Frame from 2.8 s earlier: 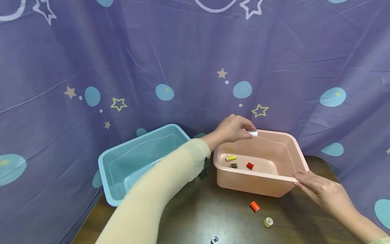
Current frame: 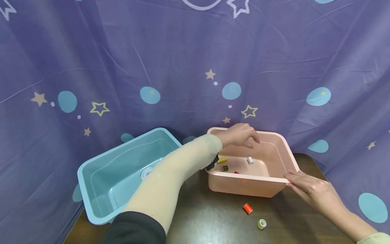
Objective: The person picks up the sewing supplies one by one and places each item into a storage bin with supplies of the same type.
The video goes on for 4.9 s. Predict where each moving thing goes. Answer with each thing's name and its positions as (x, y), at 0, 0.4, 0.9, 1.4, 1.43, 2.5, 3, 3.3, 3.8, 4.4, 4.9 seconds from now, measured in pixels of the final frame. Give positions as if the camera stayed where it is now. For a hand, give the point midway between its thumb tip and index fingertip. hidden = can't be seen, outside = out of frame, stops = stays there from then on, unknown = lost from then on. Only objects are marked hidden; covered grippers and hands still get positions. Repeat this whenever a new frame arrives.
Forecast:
left hand: (252, 145) (250, 144) (246, 150) (233, 156) (232, 156) (214, 192) (211, 211) (208, 218) (208, 230) (207, 242) outside

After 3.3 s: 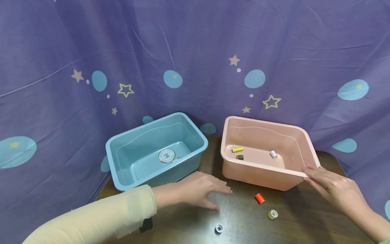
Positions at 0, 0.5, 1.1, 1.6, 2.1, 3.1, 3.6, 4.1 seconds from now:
black thread spool: (219, 229) (219, 229) (219, 229) (219, 228) (219, 226) (228, 216) (238, 201) (248, 184)
left hand: (221, 201) (220, 213) (218, 223) (218, 228) (219, 229) (227, 217) (237, 202) (246, 186)

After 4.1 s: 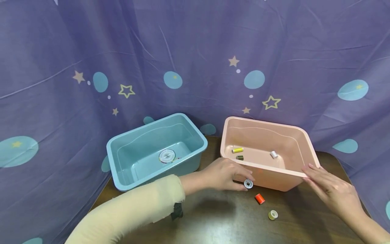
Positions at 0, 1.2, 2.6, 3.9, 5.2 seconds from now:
black thread spool: (247, 184) (266, 144) (275, 129) (273, 134) (281, 168)
left hand: (245, 186) (265, 145) (273, 130) (269, 136) (266, 135)

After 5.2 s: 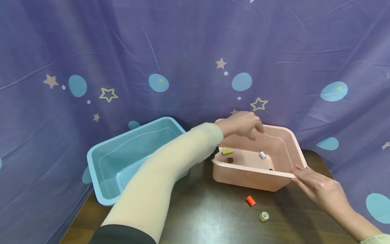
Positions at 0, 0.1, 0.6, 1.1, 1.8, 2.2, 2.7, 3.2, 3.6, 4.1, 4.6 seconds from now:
left hand: (255, 136) (254, 137) (253, 146) (255, 169) (254, 201) (252, 207) (250, 204) stops

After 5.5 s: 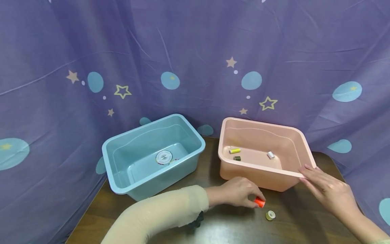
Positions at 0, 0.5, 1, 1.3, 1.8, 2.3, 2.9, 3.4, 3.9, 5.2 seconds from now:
orange thread spool: (260, 203) (268, 201) (270, 188) (270, 177) (268, 161) (264, 148) (266, 138) (272, 131) (272, 133) (260, 160)
left hand: (257, 204) (265, 202) (267, 189) (266, 180) (265, 162) (261, 149) (263, 138) (270, 132) (269, 134) (267, 139)

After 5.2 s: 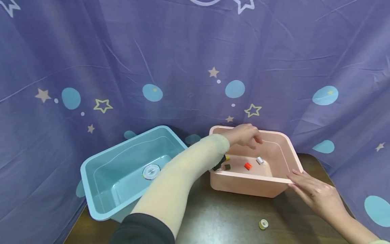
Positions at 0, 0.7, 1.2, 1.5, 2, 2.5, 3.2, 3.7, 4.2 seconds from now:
left hand: (254, 145) (255, 149) (252, 151) (250, 159) (253, 183) (255, 203) (256, 215) (257, 218) (262, 224)

